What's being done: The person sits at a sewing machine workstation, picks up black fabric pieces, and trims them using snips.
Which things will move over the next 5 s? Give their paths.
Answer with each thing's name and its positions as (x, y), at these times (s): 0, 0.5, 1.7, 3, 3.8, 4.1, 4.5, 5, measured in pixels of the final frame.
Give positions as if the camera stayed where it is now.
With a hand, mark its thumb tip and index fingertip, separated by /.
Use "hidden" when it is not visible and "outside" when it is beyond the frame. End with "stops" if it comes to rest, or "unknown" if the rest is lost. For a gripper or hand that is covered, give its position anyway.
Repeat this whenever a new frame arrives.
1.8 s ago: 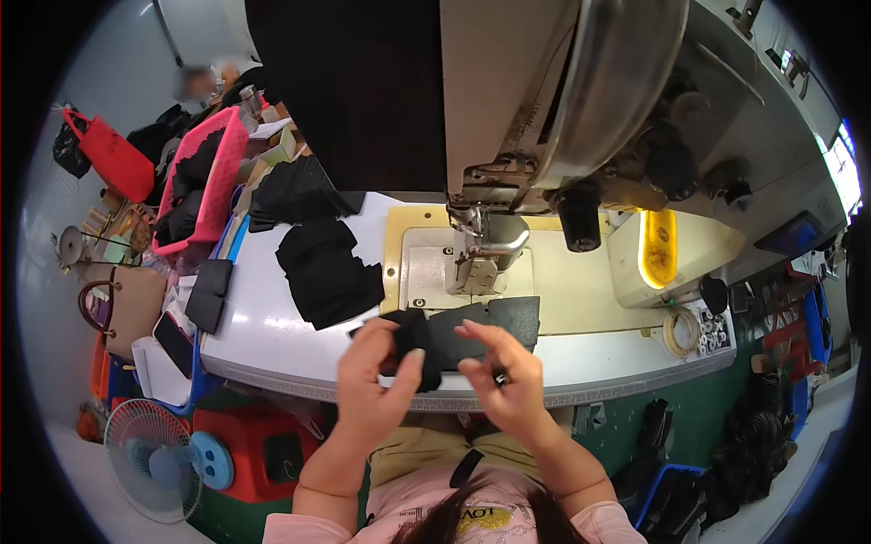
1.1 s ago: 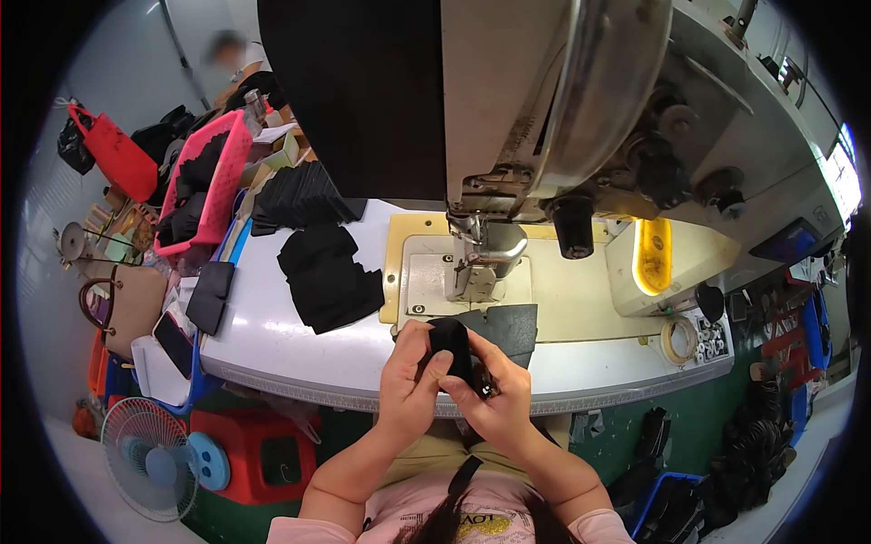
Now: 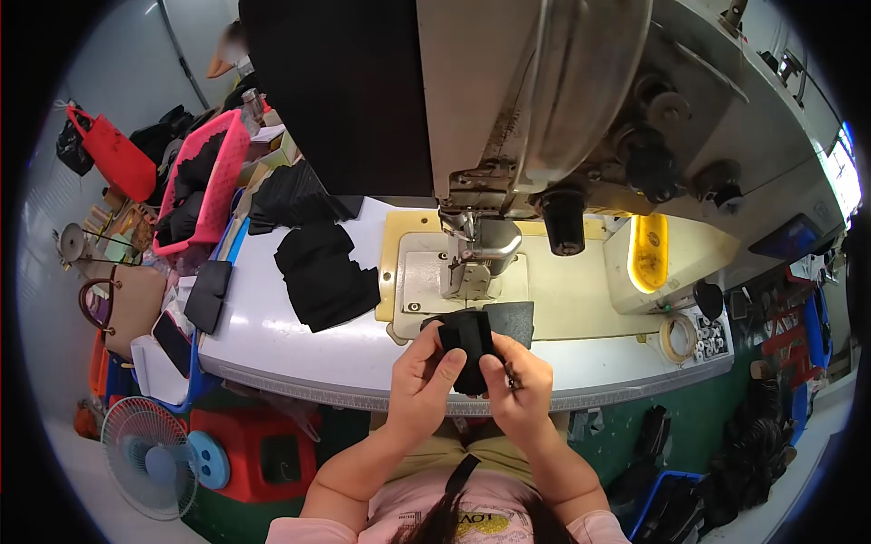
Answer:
thread snips: (513, 378) (502, 389) (542, 344) (694, 335) (512, 379) (660, 337) (501, 390) (675, 342)
bunch of black fabric pieces: (465, 347) (460, 345) (463, 340) (408, 320) (463, 346) (402, 327) (458, 348) (406, 321)
left hand: (461, 348)/(467, 336) (459, 347)/(456, 345) (441, 339)/(440, 323) (378, 327)/(379, 323) (448, 343)/(448, 344) (394, 324)/(389, 334) (450, 349)/(448, 355) (350, 320)/(352, 326)
right hand: (479, 359)/(485, 338) (456, 375)/(479, 334) (516, 333)/(506, 336) (670, 310)/(667, 332) (483, 354)/(493, 342) (635, 307)/(633, 321) (463, 367)/(476, 345) (662, 307)/(655, 332)

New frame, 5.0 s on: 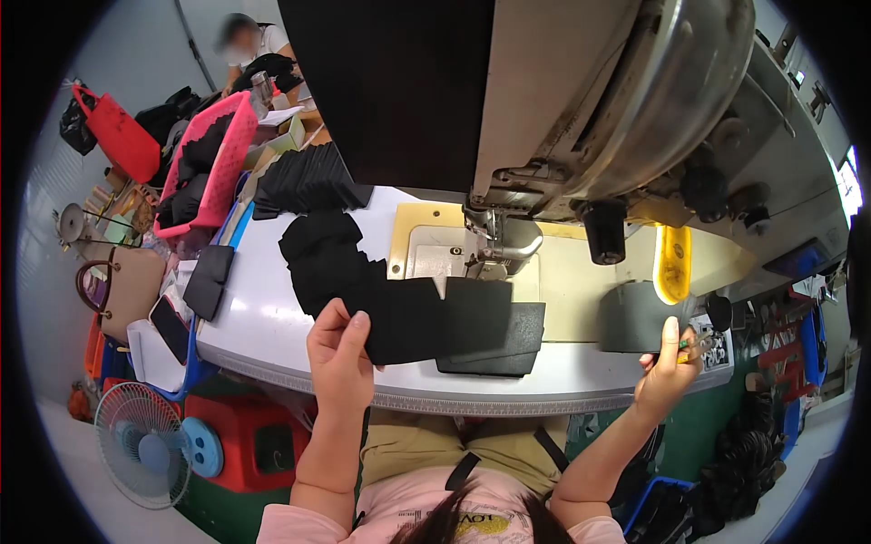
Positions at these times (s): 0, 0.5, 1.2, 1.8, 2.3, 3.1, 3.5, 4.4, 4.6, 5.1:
thread snips: (686, 352) (507, 401) (522, 377) (513, 395) (583, 375) (644, 353) (622, 346) (569, 356) (566, 357) (564, 363)
bunch of black fabric pieces: (422, 320) (486, 357) (485, 360) (484, 356) (508, 367) (607, 375) (599, 354) (707, 393) stops
bunch of black fabric pieces: (509, 340) (509, 340) (509, 340) (509, 340) (509, 340) (509, 340) (509, 340) (509, 340) (509, 340) (585, 377)
left hand: (363, 316)/(364, 323) (465, 360)/(454, 365) (450, 342)/(448, 354) (447, 349)/(447, 360) (473, 380)/(490, 384) (546, 351)/(548, 325) (522, 337)/(528, 329) (547, 361)/(543, 350) (547, 358)/(547, 345) (541, 352)/(557, 314)
right hand: (675, 317)/(668, 342) (464, 380)/(486, 346) (487, 354)/(500, 346) (469, 366)/(494, 344) (472, 401)/(507, 356) (621, 350)/(625, 339) (612, 332)/(620, 325) (561, 355)/(560, 350) stops

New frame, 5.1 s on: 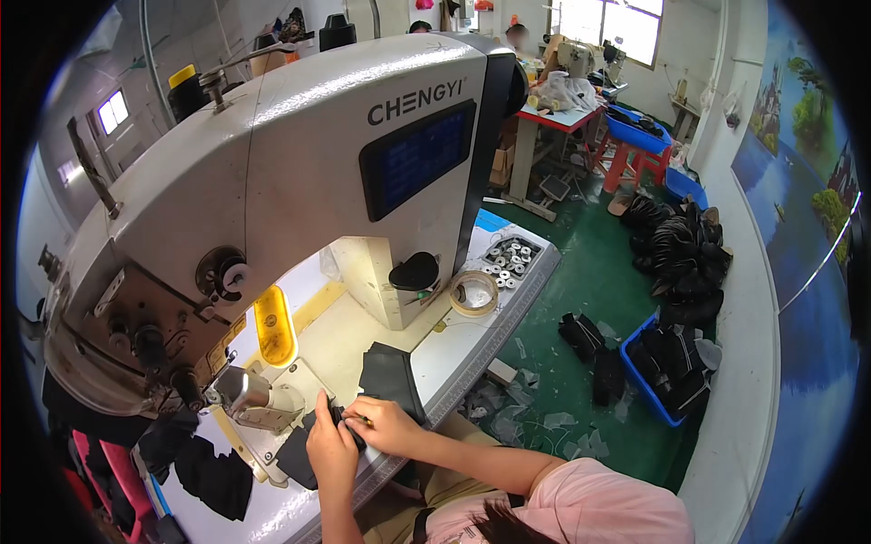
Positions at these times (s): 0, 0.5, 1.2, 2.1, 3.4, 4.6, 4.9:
thread snips: (359, 419) (361, 423) (349, 437) (352, 489) (411, 394) hidden hidden
bunch of black fabric pieces: (308, 446) (322, 424) (253, 485) (304, 480) (269, 483) (305, 456) (300, 466)
left hand: (342, 425)/(320, 395) (345, 431)/(326, 434) (261, 491)/(245, 487) (314, 487)/(302, 470) (269, 490)/(249, 477) (312, 475)/(293, 459) (312, 476)/(291, 459)
right hand: (352, 422)/(352, 415) (354, 430)/(342, 416) (346, 438)/(339, 430) (331, 490)/(309, 463) (376, 383)/(382, 392) (331, 472)/(313, 454) (329, 475)/(311, 459)

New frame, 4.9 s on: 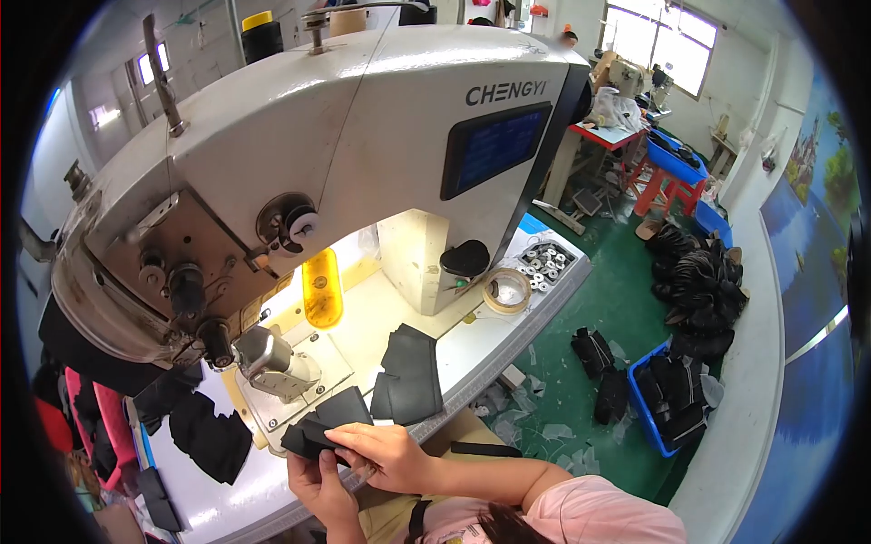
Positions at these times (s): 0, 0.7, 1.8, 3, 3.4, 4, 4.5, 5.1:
thread snips: hidden (363, 459) (335, 462) (339, 449) (410, 348) (390, 364) (328, 465) (342, 466)
bunch of black fabric pieces: (312, 438) (295, 440) (270, 444) (276, 439) (221, 446) (254, 431) (268, 448) (272, 444)
left hand: (326, 450)/(306, 430) (318, 442)/(314, 435) (294, 445)/(290, 450) (291, 441)/(293, 453) (228, 447)/(231, 458) (222, 452)/(225, 465) (278, 446)/(286, 454) (303, 463)/(315, 450)
right hand: (346, 452)/(331, 433) (332, 455)/(324, 430) (305, 460)/(300, 434) (303, 453)/(308, 438) (374, 349)/(386, 362) (357, 356)/(376, 372) (299, 466)/(287, 429) (307, 458)/(293, 426)

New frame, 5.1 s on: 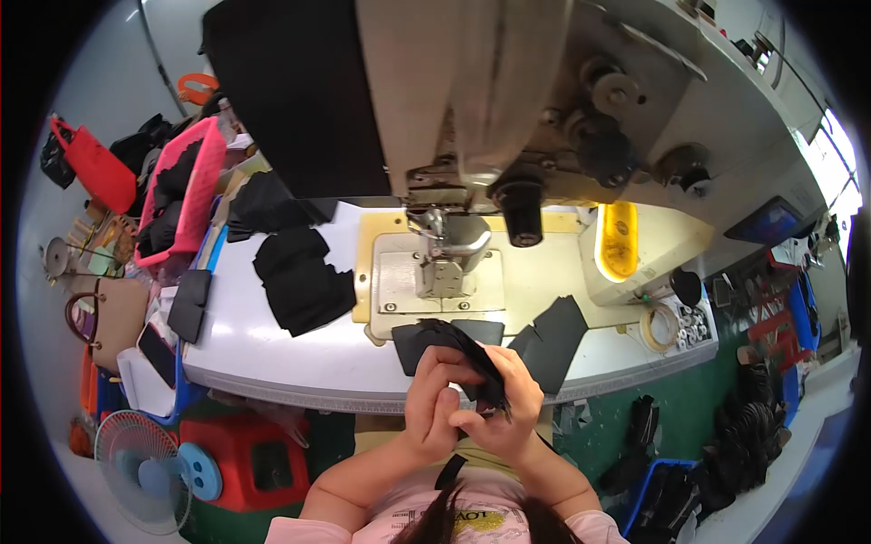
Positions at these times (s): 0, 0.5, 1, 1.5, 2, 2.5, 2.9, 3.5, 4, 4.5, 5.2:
thread snips: (505, 412) (611, 338) (554, 351) (487, 363) (462, 386) (474, 377) (470, 373) (474, 383) (477, 391) (479, 386) (480, 383)
bunch of black fabric pieces: (470, 358) (559, 357) (544, 350) stops
bunch of small black fabric pieces: (470, 333) (470, 333) (470, 333) (460, 339) (450, 341) (446, 339) (416, 334) (397, 336) (427, 350) (432, 350) (446, 345)
left hand: (459, 387)/(472, 377) (503, 355)/(483, 345) (483, 353)/(476, 344) (451, 343)/(446, 343) (458, 351)/(443, 348) (451, 348)/(444, 344) (420, 339)/(409, 337) (409, 346)/(390, 347) (443, 359)/(431, 351) (443, 352)/(431, 355) (446, 350)/(434, 352)
right hand: (463, 382)/(479, 343) (587, 333)/(589, 325) (580, 335)/(575, 326) (467, 356)/(471, 347) (449, 378)/(467, 339) (457, 362)/(463, 339) (437, 359)/(447, 328) (566, 314)/(565, 322) (454, 363)/(456, 339) stops

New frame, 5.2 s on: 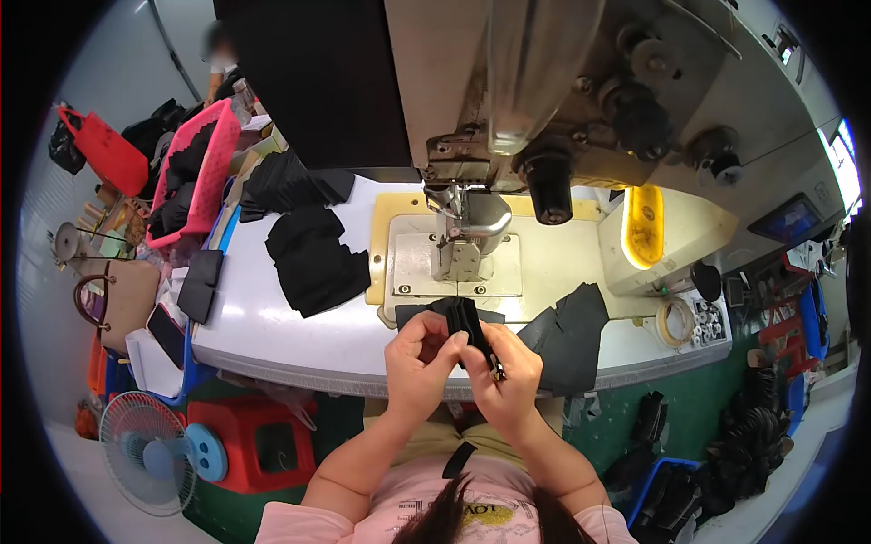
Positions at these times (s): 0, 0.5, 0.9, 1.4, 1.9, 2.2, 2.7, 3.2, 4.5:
thread snips: (495, 370) (549, 317) (534, 334) (512, 356) (487, 380) (484, 375) (565, 315) (490, 377) (469, 374)
bunch of small black fabric pieces: (465, 326) (462, 320) (417, 314) (466, 320) (449, 322) (447, 323) (462, 313) (457, 324) (433, 326)
left hand: (461, 334)/(449, 336) (417, 328)/(404, 329) (413, 322)/(398, 324) (440, 334)/(428, 335) (448, 332)/(433, 336) (446, 333)/(433, 336) (420, 321)/(407, 326) (457, 331)/(441, 335) (431, 335)/(417, 338)
right hand: (474, 343)/(476, 322) (516, 318)/(515, 323) (585, 307)/(585, 309) (508, 322)/(508, 320) (462, 346)/(470, 326) (451, 355)/(469, 325) (526, 303)/(525, 314) (461, 349)/(475, 329) (445, 345)/(452, 331)

